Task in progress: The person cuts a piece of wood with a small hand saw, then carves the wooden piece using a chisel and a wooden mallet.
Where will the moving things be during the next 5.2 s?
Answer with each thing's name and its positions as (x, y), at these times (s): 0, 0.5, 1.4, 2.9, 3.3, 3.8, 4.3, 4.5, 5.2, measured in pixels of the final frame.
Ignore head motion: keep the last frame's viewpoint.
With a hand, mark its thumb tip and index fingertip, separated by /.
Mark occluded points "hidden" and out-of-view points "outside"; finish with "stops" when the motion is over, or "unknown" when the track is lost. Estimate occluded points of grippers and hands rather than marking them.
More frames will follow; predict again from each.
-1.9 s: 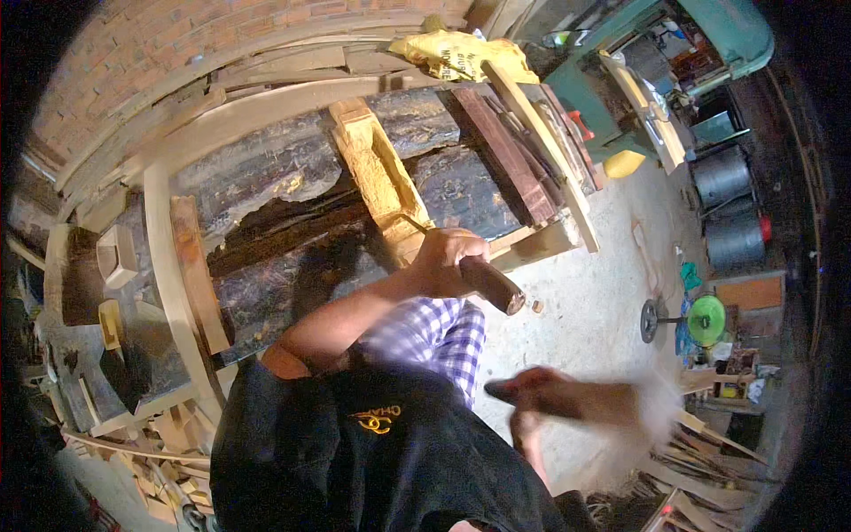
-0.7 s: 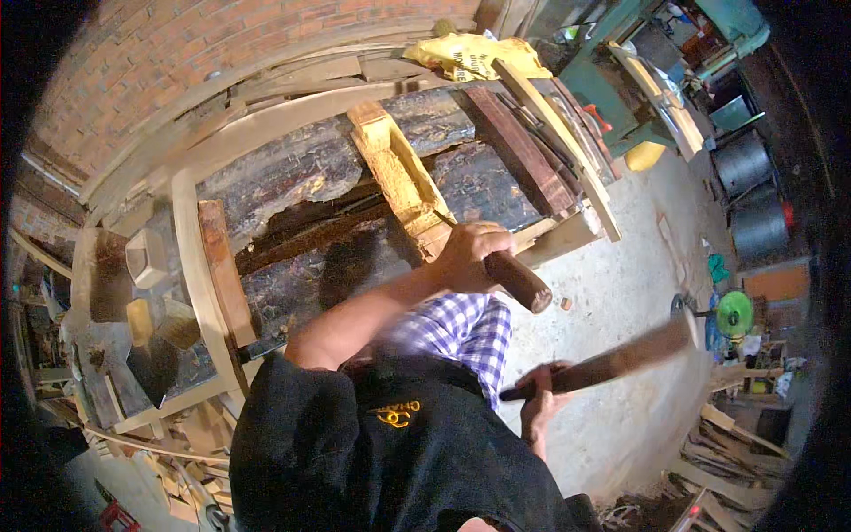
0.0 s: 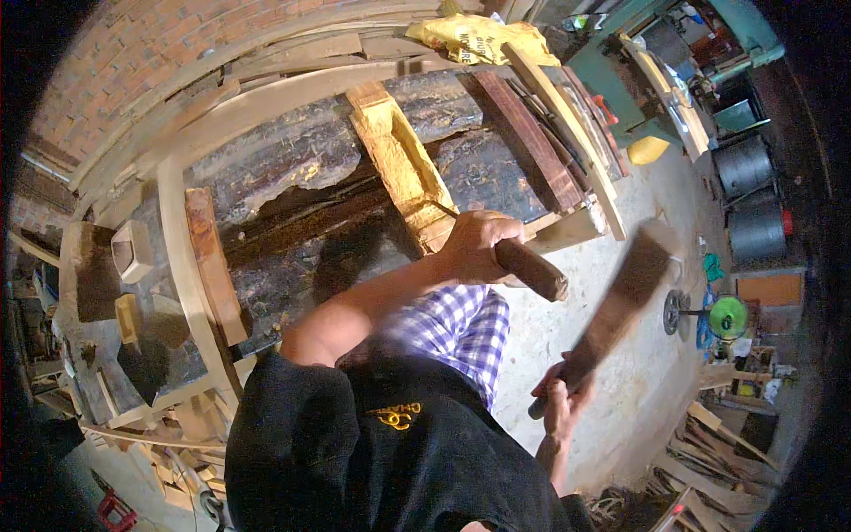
chisel with brown wooden handle: (513, 257) (511, 251) (510, 251) (507, 242) (501, 269) (497, 257) (500, 264) (497, 263) (506, 247)
club-shaped wooden mallet: (612, 317) (661, 381) (563, 315) (592, 318) (586, 328) (544, 328) (595, 360) (550, 340) (638, 403)
right hand: (558, 384)/(570, 359) (568, 388)/(580, 370) (527, 367)/(541, 356) (537, 374)/(555, 359) (530, 388)/(554, 363) (512, 386)/(545, 357) (524, 384)/(548, 367) (505, 378)/(531, 355) (548, 390)/(573, 365)

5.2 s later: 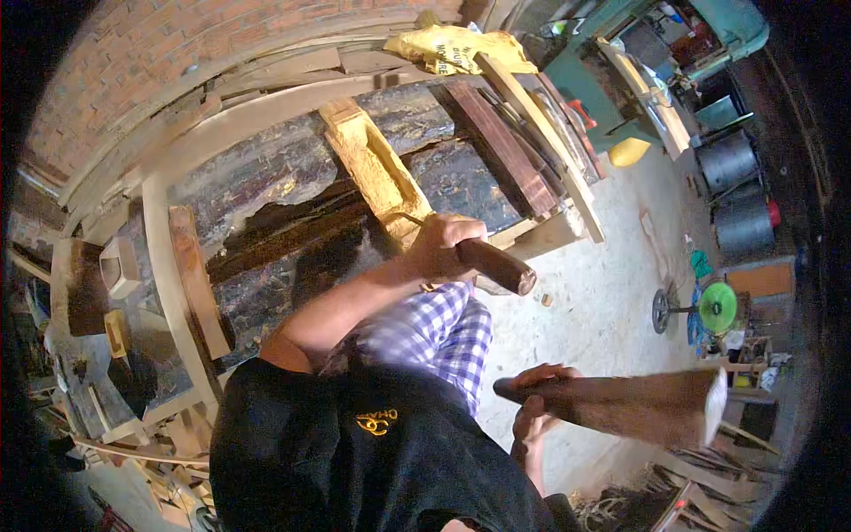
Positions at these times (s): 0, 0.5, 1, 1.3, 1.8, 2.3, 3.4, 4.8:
chisel with brown wooden handle: (476, 254) (477, 300) (473, 282) (475, 275) (471, 278) (472, 273) (474, 257) (474, 274)
club-shaped wooden mallet: (620, 403) (581, 348) (603, 365) (538, 331) (611, 403) (561, 376) (545, 341) (596, 349)
left hand: (486, 259)/(473, 246) (481, 292)/(485, 281) (478, 281)/(472, 269) (478, 275)/(473, 265) (481, 280)/(472, 268) (479, 269)/(468, 261) (479, 255)/(467, 246) (477, 275)/(469, 267)
right hand: (524, 394)/(550, 369) (512, 387)/(530, 361) (529, 396)/(544, 366) (497, 384)/(517, 367) (523, 403)/(542, 375) (503, 381)/(514, 365) (498, 385)/(523, 358) (521, 389)/(543, 361)

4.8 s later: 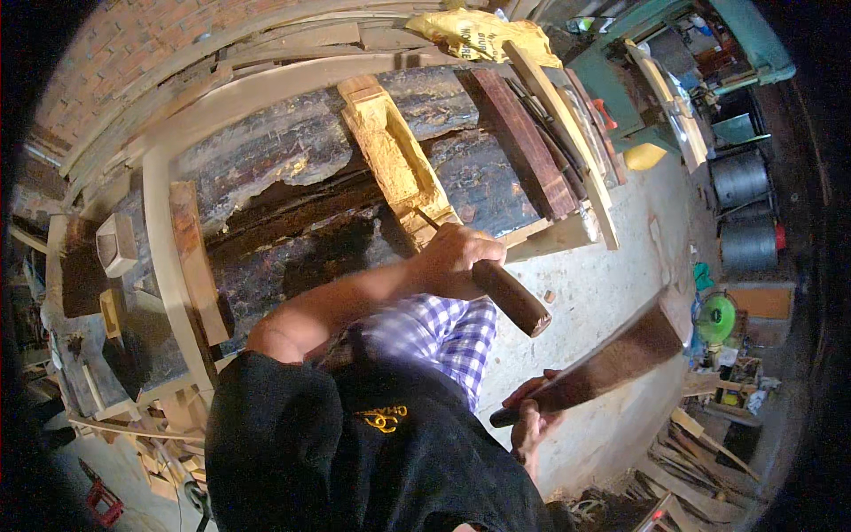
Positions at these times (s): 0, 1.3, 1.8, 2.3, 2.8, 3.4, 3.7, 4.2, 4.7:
chisel with brown wooden handle: (491, 277) (471, 254) (478, 284) (480, 283) (486, 285) (479, 277) (478, 280) (483, 273) (488, 266)
club-shaped wooden mallet: (605, 366) (597, 362) (570, 350) (572, 355) (537, 343) (587, 448) (610, 436) (550, 363) (561, 348)
left hand: (494, 278)/(486, 269) (479, 265)/(474, 253) (483, 280)/(484, 272) (483, 282)/(478, 274) (486, 285)/(486, 272) (483, 275)/(479, 267) (482, 280)/(480, 270) (488, 274)/(483, 263) (493, 270)/(488, 258)
right hand: (527, 399)/(550, 371) (530, 395)/(546, 367) (514, 396)/(532, 370) (516, 401)/(538, 373) (492, 396)/(519, 379) (493, 398)/(515, 377) (514, 408)/(533, 388) (501, 390)/(521, 376) (507, 386)/(531, 370)

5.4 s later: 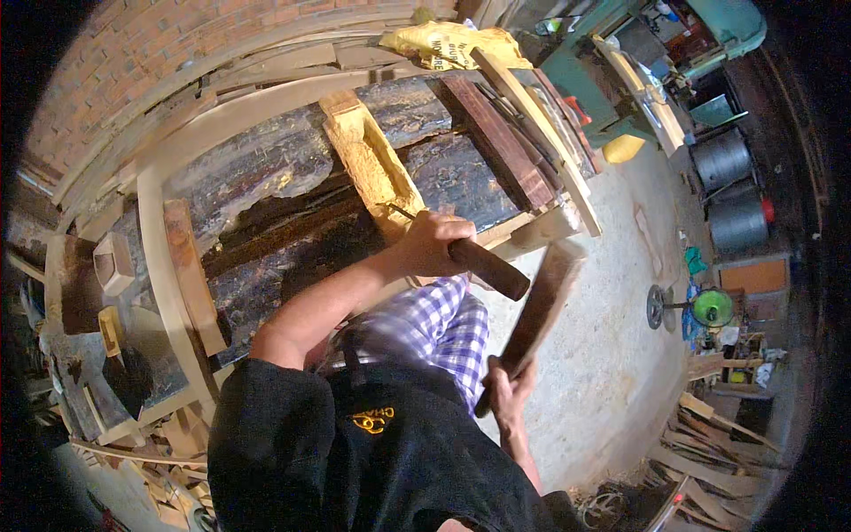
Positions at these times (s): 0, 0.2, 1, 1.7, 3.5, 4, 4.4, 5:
chisel with brown wooden handle: (465, 253) (465, 254) (480, 284) (463, 282) (459, 255) (462, 277) (463, 282) (473, 279)
club-shaped wooden mallet: (535, 321) (584, 383) (584, 348) (565, 342) (555, 327) (602, 430) (588, 440) (555, 346)
left hand: (471, 252)/(464, 245) (473, 256)/(463, 245) (485, 266)/(484, 266) (468, 285)/(458, 274) (468, 268)/(456, 256) (468, 287)/(459, 270) (465, 290)/(455, 274) (479, 285)/(471, 270)
right hand: (494, 370)/(514, 353) (494, 376)/(515, 357) (517, 374)/(536, 358) (497, 381)/(518, 361) (487, 385)/(516, 359) (493, 390)/(501, 363) (494, 396)/(510, 374) (486, 372)/(499, 362)

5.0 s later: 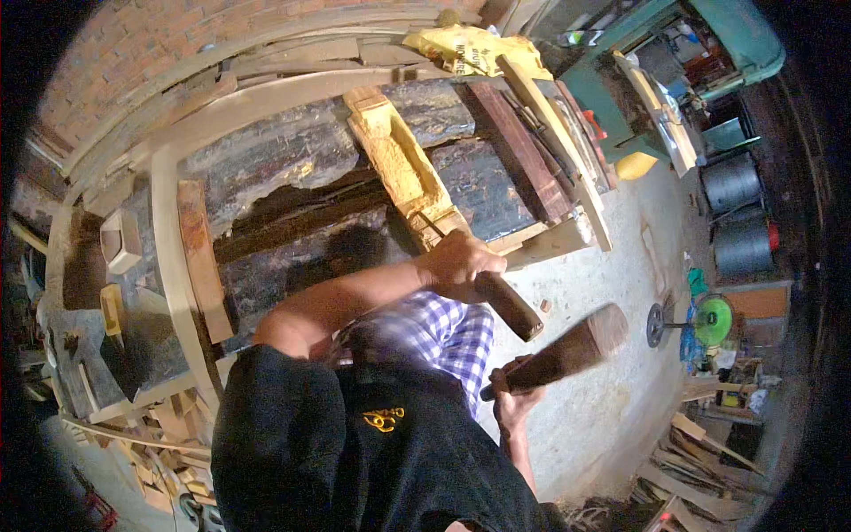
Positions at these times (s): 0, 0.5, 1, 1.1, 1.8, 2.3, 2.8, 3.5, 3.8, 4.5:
chisel with brown wooden handle: (489, 285) (488, 284) (490, 286) (490, 285) (492, 285) (492, 292) (491, 286) (474, 266) (483, 303) (478, 280)
club-shaped wooden mallet: (562, 356) (601, 390) (586, 448) (542, 380) (581, 437) (597, 405) (585, 386) (576, 386) (595, 397) (564, 376)
left hand: (495, 291)/(488, 276) (492, 278)/(486, 270) (493, 289)/(488, 275) (496, 288)/(488, 275) (498, 290)/(490, 277) (497, 289)/(494, 280) (495, 288)/(495, 277) (480, 272)/(473, 259) (490, 291)/(490, 289) (481, 291)/(479, 271)
right hand: (493, 377)/(506, 369) (516, 398)/(536, 377) (504, 393)/(512, 383) (488, 378)/(497, 373) (503, 391)/(515, 384) (524, 389)/(549, 373) (513, 388)/(537, 373) (508, 388)/(525, 372) (522, 403)/(550, 369) (493, 398)/(520, 378)

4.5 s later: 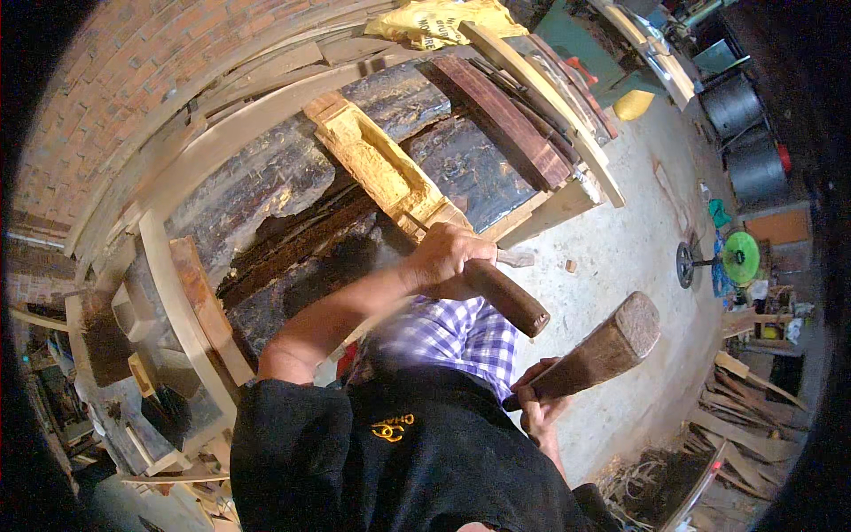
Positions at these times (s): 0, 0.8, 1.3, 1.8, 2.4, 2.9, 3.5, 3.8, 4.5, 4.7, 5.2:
chisel with brown wooden handle: (481, 275) (483, 269) (479, 274) (492, 294) (485, 290) (482, 291) (492, 293) (489, 280) (484, 273) stops
club-shaped wooden mallet: (590, 356) (645, 388) (647, 441) (626, 381) (625, 392) (612, 433) (599, 359) (590, 350) (631, 438) (588, 336) (620, 421)
left hand: (487, 285)/(481, 265) (494, 276)/(480, 264) (483, 283)/(479, 266) (488, 298)/(487, 283) (487, 279)/(498, 278) (484, 294)/(478, 279) (489, 292)/(497, 280) (488, 292)/(487, 270) (492, 282)/(479, 269) stops
right hand: (519, 390)/(545, 365) (549, 390)/(559, 374) (550, 400)/(576, 374) (540, 394)/(570, 368) (536, 408)/(556, 376) (520, 390)/(534, 378) (529, 389)/(548, 376) (525, 386)/(545, 373) (528, 395)/(548, 377) (526, 383)/(537, 369) (520, 378)/(533, 369)

